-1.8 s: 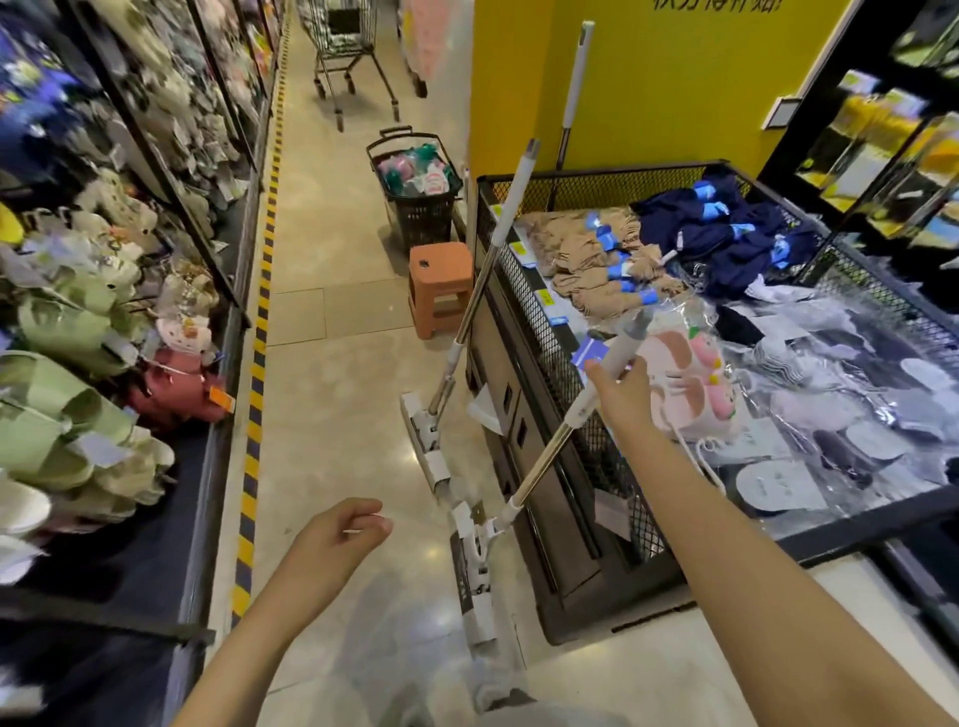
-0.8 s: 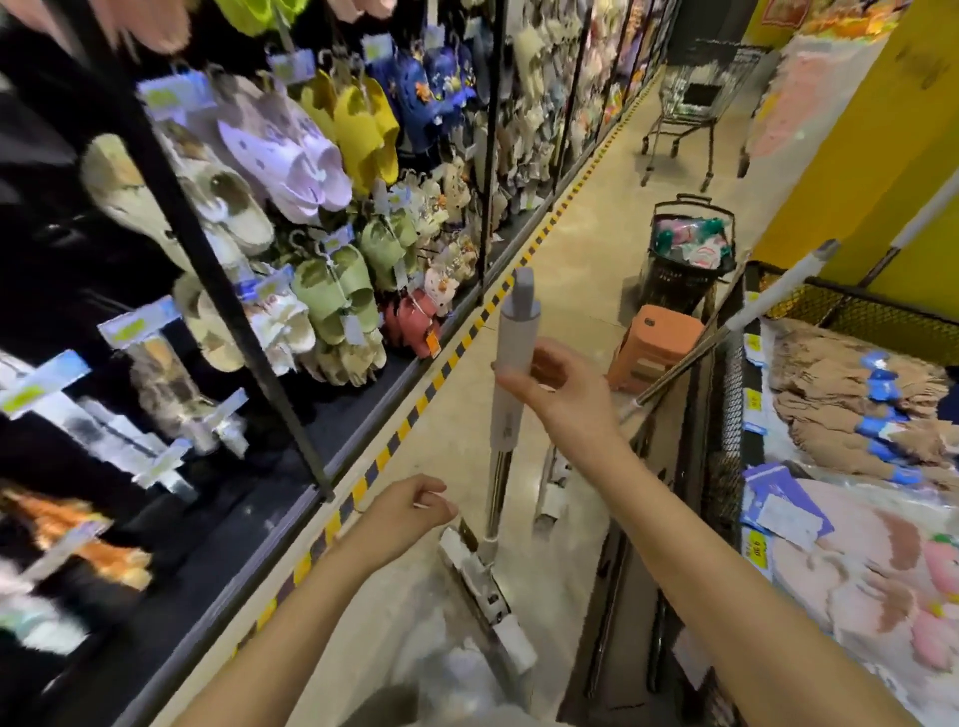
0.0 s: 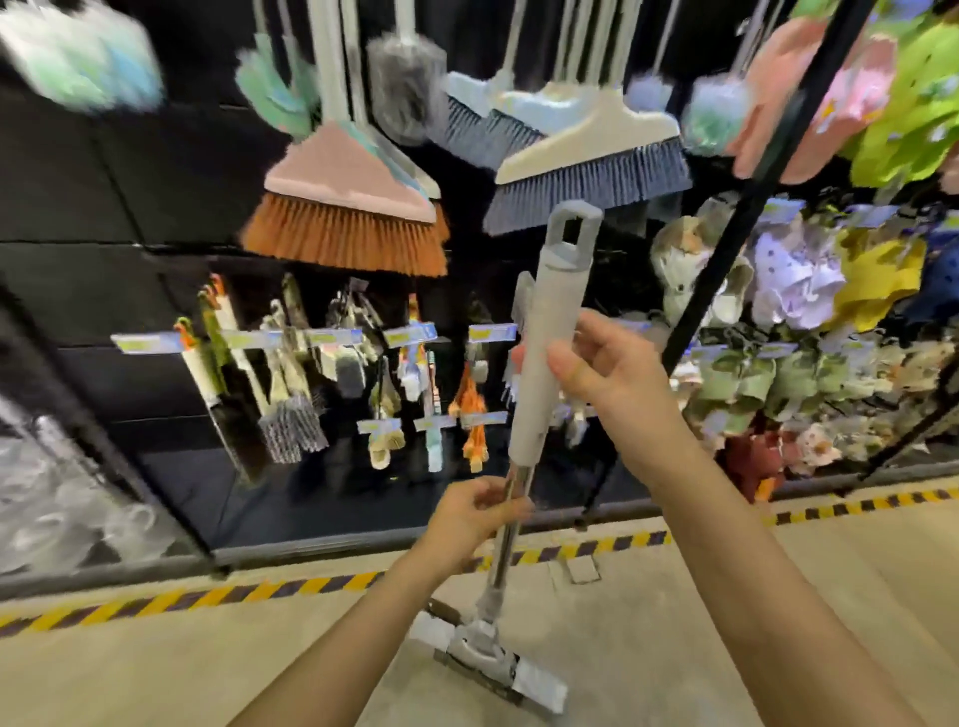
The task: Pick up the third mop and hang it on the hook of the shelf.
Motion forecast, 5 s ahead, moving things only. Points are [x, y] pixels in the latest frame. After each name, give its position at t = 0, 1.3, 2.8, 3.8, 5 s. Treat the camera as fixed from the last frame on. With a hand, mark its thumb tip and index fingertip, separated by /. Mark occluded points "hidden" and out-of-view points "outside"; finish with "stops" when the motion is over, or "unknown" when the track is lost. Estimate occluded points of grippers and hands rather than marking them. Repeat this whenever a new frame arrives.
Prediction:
white-handled sponge mop: [517, 483] outside outside outside outside
left hand: [528, 503]/[530, 498] outside outside outside outside
right hand: [544, 347]/[529, 323] outside outside outside outside

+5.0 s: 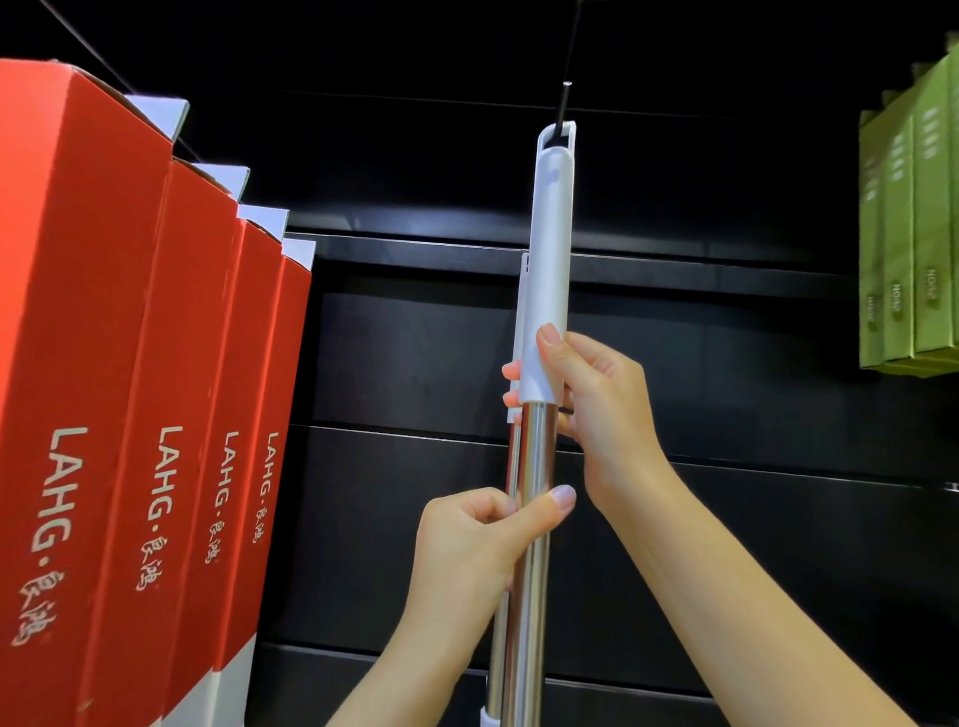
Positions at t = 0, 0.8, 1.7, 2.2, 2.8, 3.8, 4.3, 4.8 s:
white-handled sponge mop: [530, 577] [505, 578] [507, 550] [506, 550] [518, 566] [504, 594] [497, 608] outside
left hand: [580, 498]/[530, 554] [541, 487]/[517, 529] [535, 477]/[520, 514] [533, 476]/[516, 514] [540, 475]/[521, 513] [529, 618]/[497, 538] [516, 615]/[484, 542] outside
right hand: [543, 329]/[520, 339] [523, 360]/[509, 369] [519, 376]/[511, 383] [517, 378]/[513, 383] [522, 381]/[520, 393] [505, 511]/[513, 483] [502, 540]/[512, 519] outside

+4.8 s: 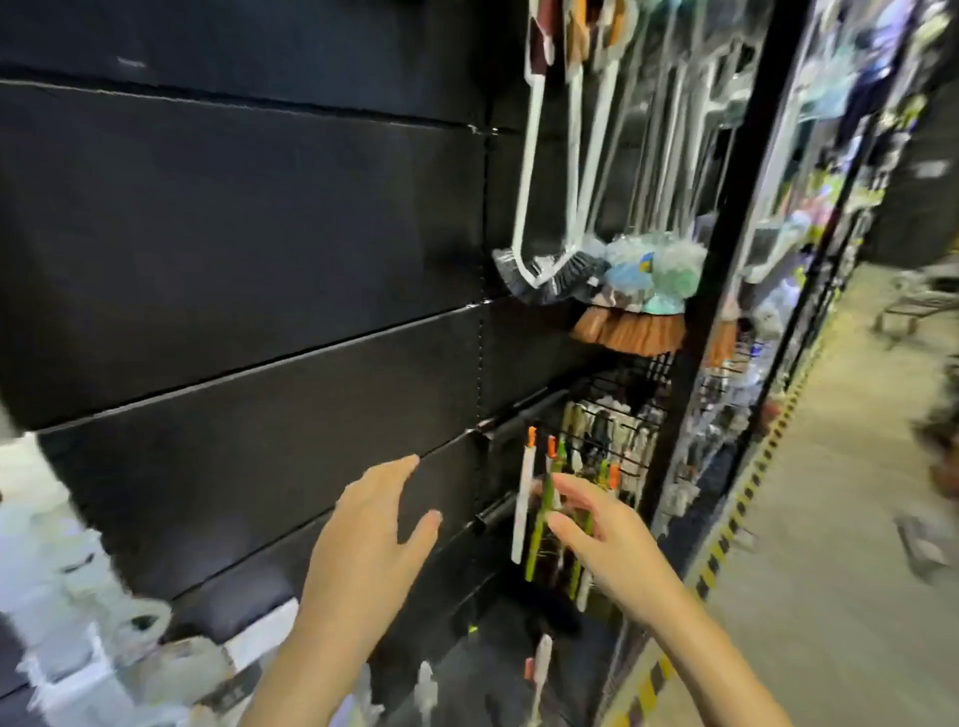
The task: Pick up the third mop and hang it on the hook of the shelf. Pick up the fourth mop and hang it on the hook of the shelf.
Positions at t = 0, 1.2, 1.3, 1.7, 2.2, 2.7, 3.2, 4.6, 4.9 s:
left hand: [437, 500]/[419, 439] [953, 540]/[930, 524] outside outside outside outside outside outside outside
right hand: [545, 510]/[546, 467] outside outside outside outside outside outside outside outside

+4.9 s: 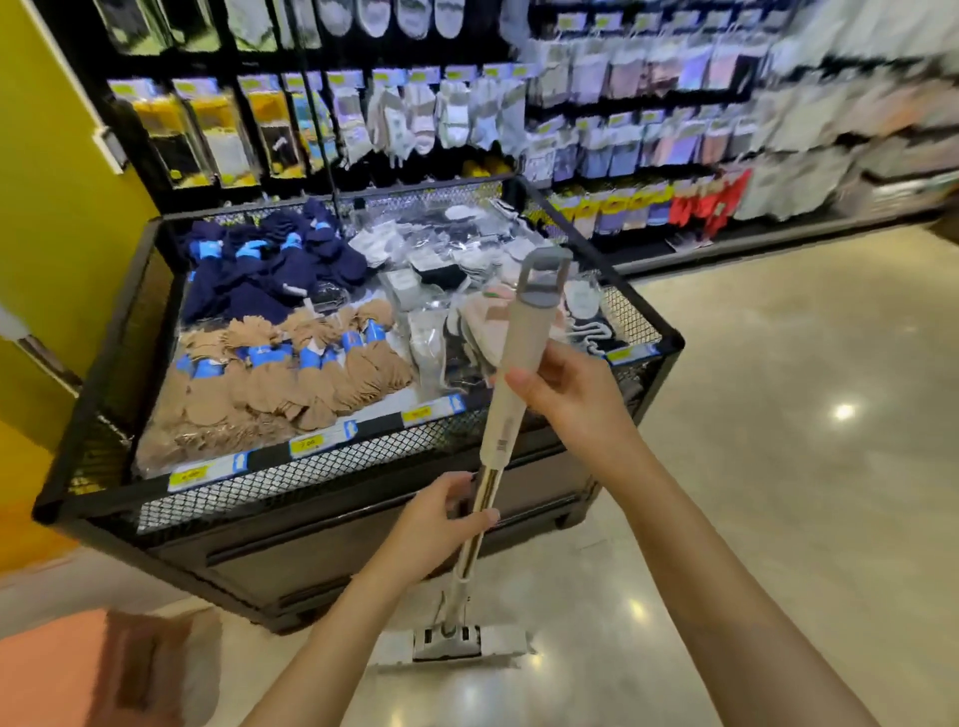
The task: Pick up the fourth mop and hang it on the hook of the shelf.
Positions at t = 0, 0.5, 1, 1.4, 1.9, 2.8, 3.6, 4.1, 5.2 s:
white-handled sponge mop: [482, 502] [707, 470] outside outside outside outside outside outside outside
left hand: [500, 512]/[480, 474] [806, 475]/[806, 473] outside outside outside outside outside outside outside
right hand: [501, 365]/[497, 358] outside outside outside outside outside outside outside unknown

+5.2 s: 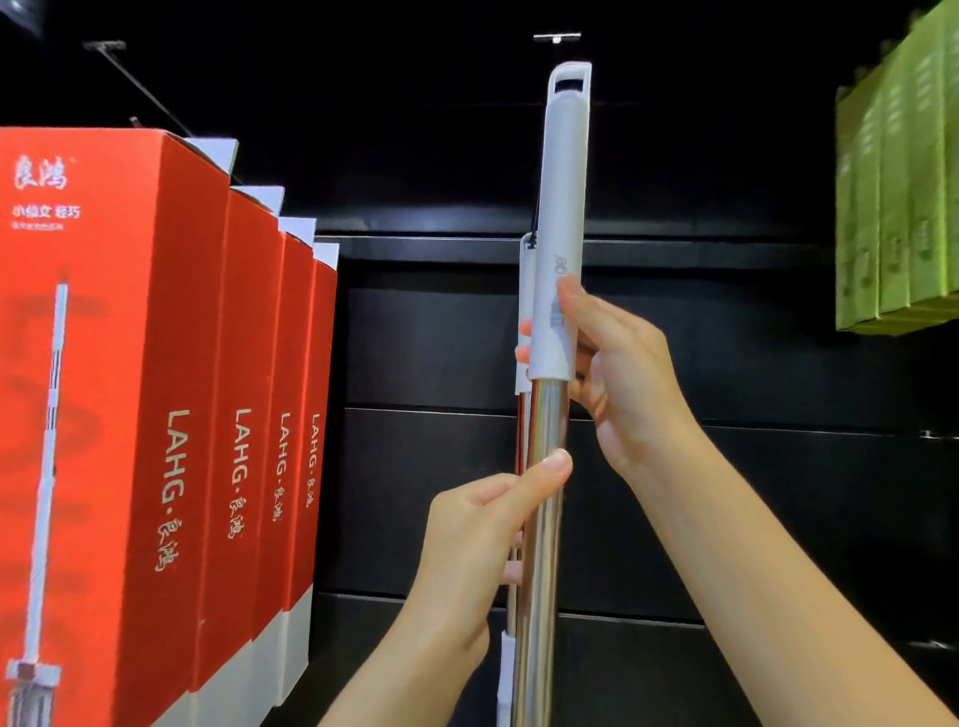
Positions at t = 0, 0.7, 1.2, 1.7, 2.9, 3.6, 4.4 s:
white-handled sponge mop: [542, 585] [549, 527] [531, 509] [526, 512] [522, 513] [532, 541] [528, 547]
left hand: [567, 461]/[576, 496] [577, 423]/[575, 459] [552, 428]/[557, 460] [548, 434]/[537, 469] [535, 426]/[532, 448] [552, 549]/[505, 495] [561, 579]/[527, 527]
right hand: [559, 280]/[543, 291] [551, 278]/[536, 290] [544, 293]/[530, 301] [534, 317]/[523, 323] [527, 337]/[521, 350] [532, 472]/[536, 456] [526, 480]/[536, 457]

